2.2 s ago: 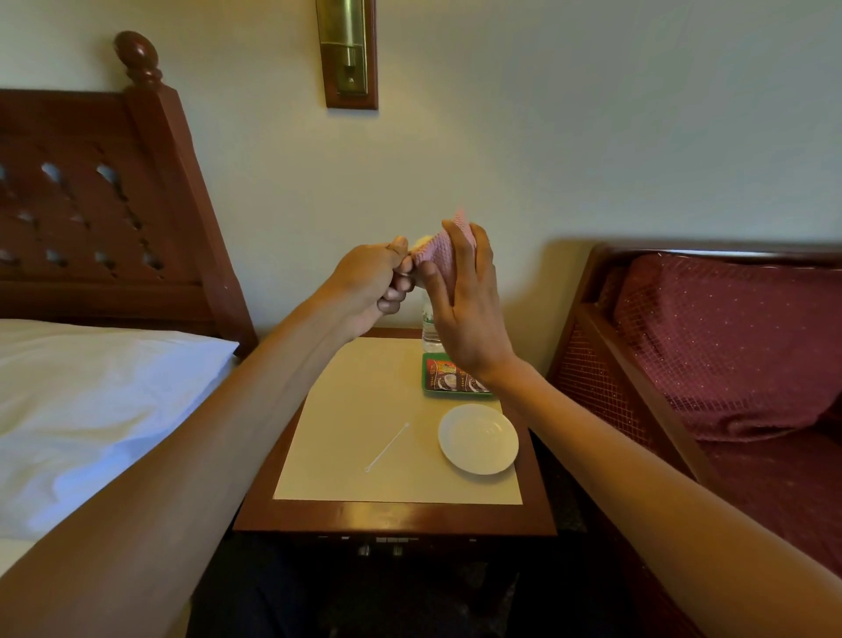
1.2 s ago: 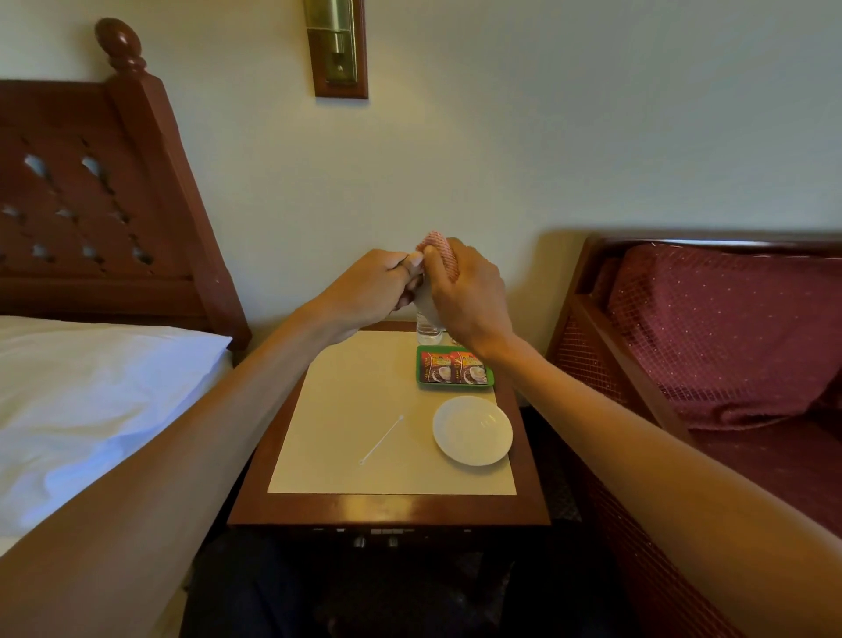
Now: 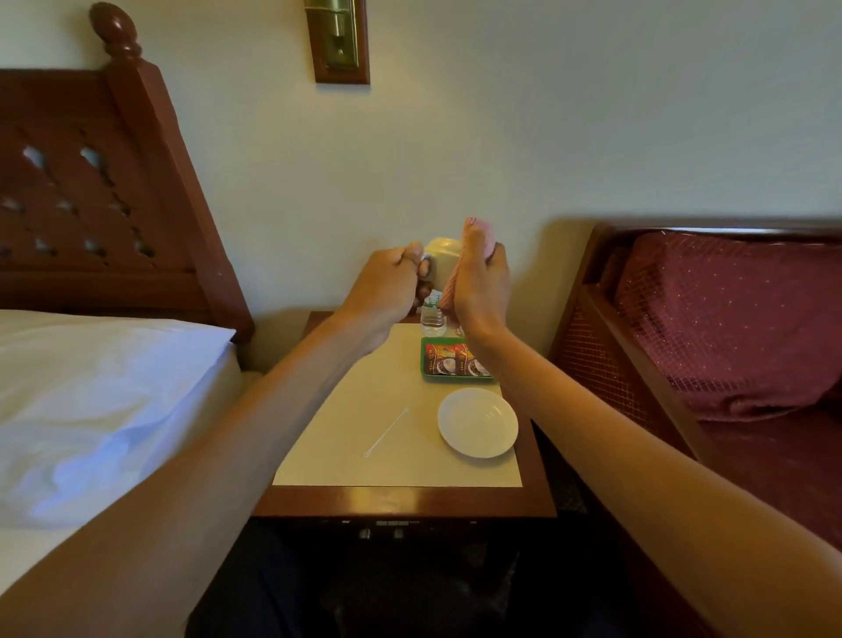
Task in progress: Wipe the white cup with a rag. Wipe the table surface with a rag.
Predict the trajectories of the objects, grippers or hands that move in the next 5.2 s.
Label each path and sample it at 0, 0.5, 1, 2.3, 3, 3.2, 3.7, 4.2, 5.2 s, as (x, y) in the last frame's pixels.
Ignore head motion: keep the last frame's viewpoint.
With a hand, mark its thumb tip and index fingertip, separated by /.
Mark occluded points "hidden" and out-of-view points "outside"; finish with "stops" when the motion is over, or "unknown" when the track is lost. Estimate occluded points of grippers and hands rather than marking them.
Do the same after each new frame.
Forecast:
white cup: (442, 262) (436, 333) (478, 340) (485, 408) (479, 416) stops
pink rag: (474, 250) (463, 352) (506, 366) (531, 373) (473, 358) (449, 360) (438, 367) (431, 359) (433, 371)
white plastic stirrer: (387, 431) (387, 431) (387, 431) hidden (388, 429) (389, 425) (367, 345) (418, 346) (416, 319)
left hand: (416, 245)/(423, 277) (443, 269)/(426, 276) (480, 298)/(465, 304) (452, 401)/(451, 422) (382, 434)/(374, 429) (370, 430)/(369, 434) (354, 369)/(359, 383) (411, 345)/(416, 353) (415, 311)/(411, 313)
right hand: (480, 226)/(461, 251) (436, 294)/(412, 329) (470, 304)/(450, 332) (539, 335)/(526, 355) (498, 318)/(472, 337) (480, 319)/(444, 339) (465, 323)/(425, 337) (444, 321)/(414, 333) (412, 337)/(411, 348)

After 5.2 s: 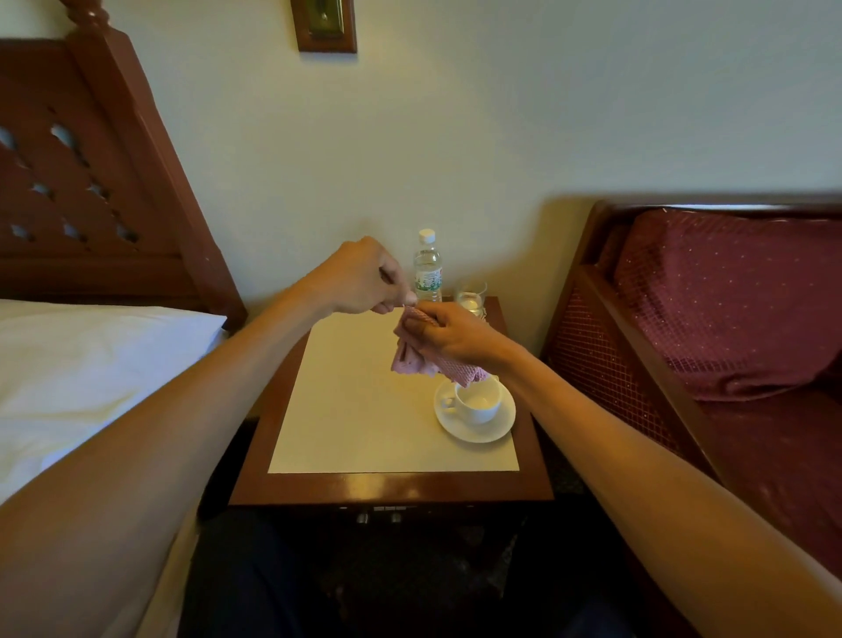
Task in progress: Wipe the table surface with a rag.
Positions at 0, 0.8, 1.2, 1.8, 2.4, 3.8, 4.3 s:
pink rag: (428, 358) (418, 314) (428, 300) (434, 312) (466, 356) (561, 409) (502, 386)
white plastic stirrer: (408, 305) (403, 266) (415, 291) (435, 260) (408, 285) (487, 432) hidden
left hand: (408, 297)/(403, 299) (366, 256)/(373, 269) (384, 288)/(388, 301) (402, 285)/(404, 294) (381, 261)/(392, 273) (479, 432)/(481, 432) (472, 411)/(482, 382)
right hand: (405, 323)/(404, 335) (443, 270)/(417, 289) (452, 259)/(422, 275) (435, 257)/(417, 278) (435, 316)/(437, 334) (541, 368)/(544, 383) (504, 344)/(506, 344)

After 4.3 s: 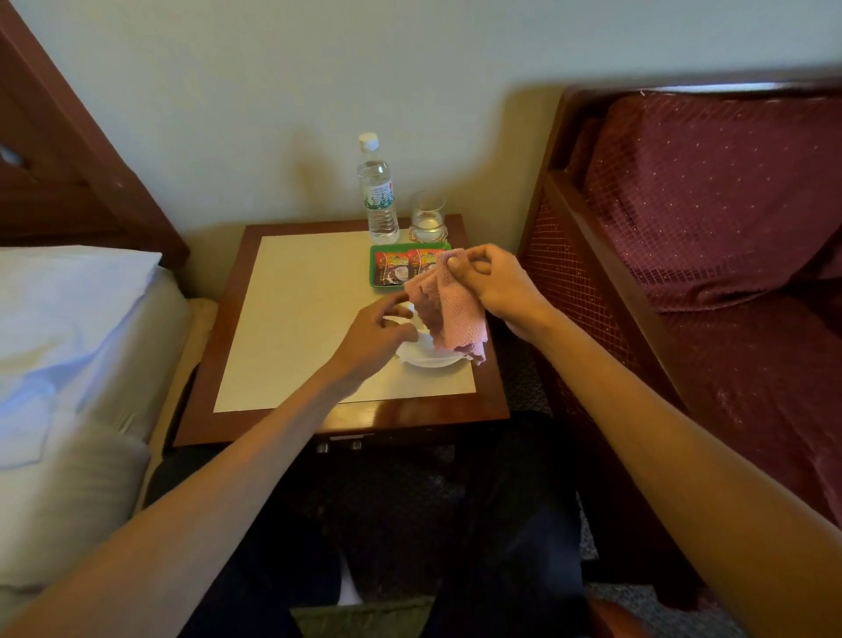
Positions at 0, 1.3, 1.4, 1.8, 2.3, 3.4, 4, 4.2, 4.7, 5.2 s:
pink rag: (450, 305) (254, 282) (258, 267) (259, 277) (327, 261) (334, 270) (312, 243) (262, 247) (250, 315) (323, 319)
left hand: (415, 333)/(427, 302) (268, 287)/(260, 269) (278, 262)/(269, 242) (268, 278)/(266, 264) (344, 258)/(350, 237) (351, 266)/(361, 252) (325, 243)/(334, 228) (279, 246)/(281, 224) (248, 318)/(250, 296) (334, 323)/(348, 298)
right hand: (450, 258)/(455, 259) (314, 283)/(321, 264) (313, 284)/(320, 265) (323, 275)/(329, 265) (384, 253)/(393, 249) (379, 266)/(390, 250) (382, 267)/(391, 251) (364, 249)/(368, 243) (297, 289)/(310, 268) (369, 248)/(373, 234)

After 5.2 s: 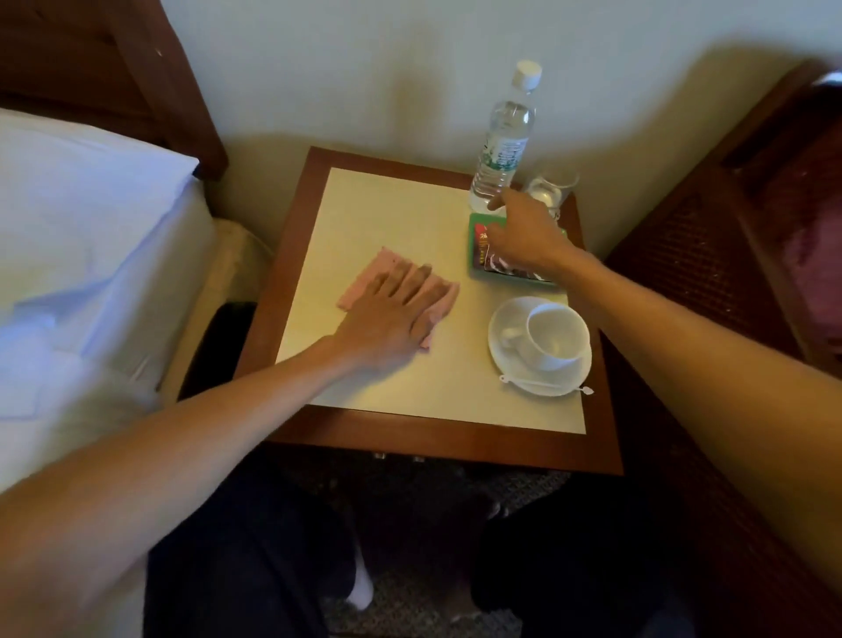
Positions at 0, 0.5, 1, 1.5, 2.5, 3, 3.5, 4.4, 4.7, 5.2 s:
pink rag: (399, 295) (406, 319) (277, 343) (344, 339) (380, 395) stops
green tray with coffee sachets: (513, 253) (513, 253) (513, 253) (513, 253) (513, 253) (513, 253) (513, 253) (520, 252) (482, 245) (368, 225)
plastic water bottle: (504, 142) (504, 142) (504, 142) (504, 142) (506, 141) (461, 133) (348, 111) (337, 111) stops
drinking glass with coaster: (547, 192) (547, 192) (547, 192) (547, 192) (545, 189) (521, 186) (423, 163) (404, 162) stops
left hand: (429, 312)/(445, 281) (447, 342)/(455, 302) (317, 356)/(311, 308) (388, 350)/(377, 306) (525, 180)/(500, 149) (478, 175)/(460, 142) (375, 155)/(357, 124) (468, 221)/(454, 221) (442, 219)/(439, 234) (323, 204)/(324, 216)
right hand: (490, 224)/(493, 204) (510, 264)/(501, 249) (404, 329)/(401, 302) (426, 329)/(421, 314) (520, 206)/(551, 201) (503, 198)/(528, 199) (407, 180)/(431, 176) (539, 223)/(565, 228) (506, 229)/(512, 247) (398, 203)/(409, 216)

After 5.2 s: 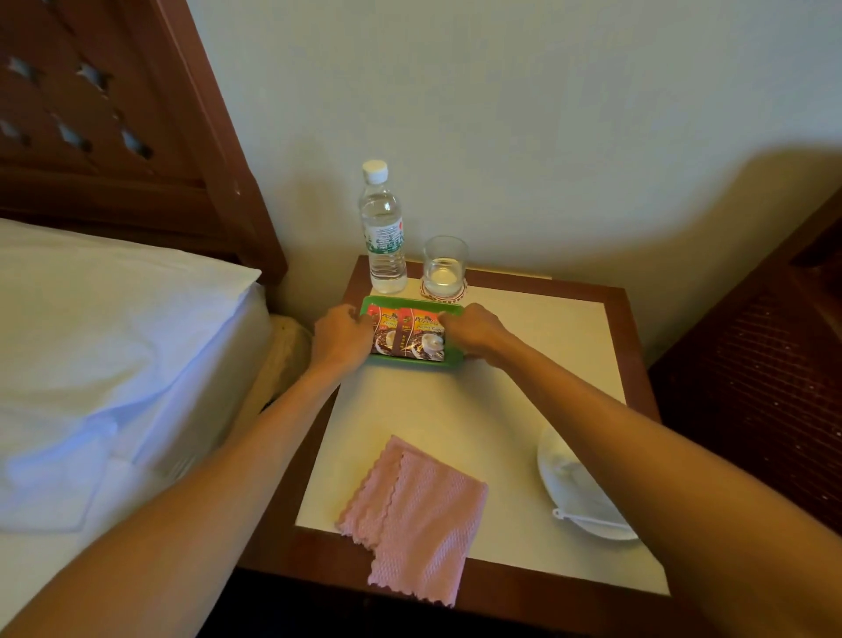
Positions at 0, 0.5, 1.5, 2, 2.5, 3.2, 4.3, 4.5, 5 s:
white cup: (579, 476) (579, 476) (555, 435) (406, 415) (380, 424) stops
pink rag: (417, 517) (440, 539) (490, 566) (490, 566) (490, 566) (507, 487) (540, 424) (602, 472) (574, 384)
white plastic stirrer: (592, 521) (592, 521) (551, 492) (408, 474) (376, 483) (391, 502) stops
white saucer: (585, 489) (585, 489) (548, 452) (407, 432) (383, 439) (378, 430) stops
left hand: (366, 314)/(367, 325) (480, 517)/(466, 484) (487, 432)/(486, 444) (348, 425)/(357, 435) (326, 416)/(337, 422) (577, 520)/(561, 456) (606, 438)/(588, 392) (672, 499)/(665, 450) (628, 386)/(606, 351)
right hand: (439, 312)/(450, 321) (601, 355)/(600, 364) (614, 451)/(597, 430) (468, 426)/(462, 403) (441, 425)/(441, 410) (632, 481)/(654, 444) (690, 443)/(651, 453) (711, 435)/(641, 449) (693, 412)/(643, 416)

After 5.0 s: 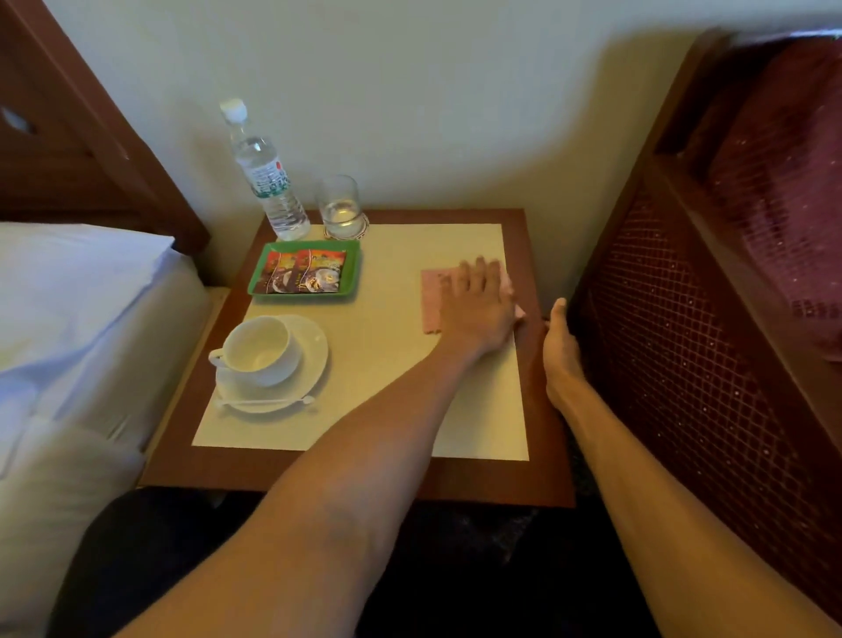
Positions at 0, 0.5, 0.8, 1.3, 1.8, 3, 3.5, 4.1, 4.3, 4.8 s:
pink rag: (467, 299) (400, 290) (464, 308) (448, 255) (411, 266) (491, 243) (481, 228) (427, 255) (414, 230) (403, 292)
left hand: (506, 289)/(491, 262) (436, 278)/(425, 251) (506, 306)/(508, 277) (483, 246)/(478, 225) (449, 258)/(452, 234) (533, 244)/(536, 227) (517, 225)/(521, 211) (459, 254)/(465, 229) (443, 223)/(442, 205) (437, 287)/(433, 261)
right hand: (562, 302)/(532, 319) (554, 298)/(522, 314) (547, 302)/(524, 321) (540, 248)/(529, 281) (532, 259)/(529, 287) (560, 259)/(551, 285) (560, 257)/(549, 285) (553, 250)/(548, 281) (550, 250)/(546, 280) (536, 253)/(525, 282)

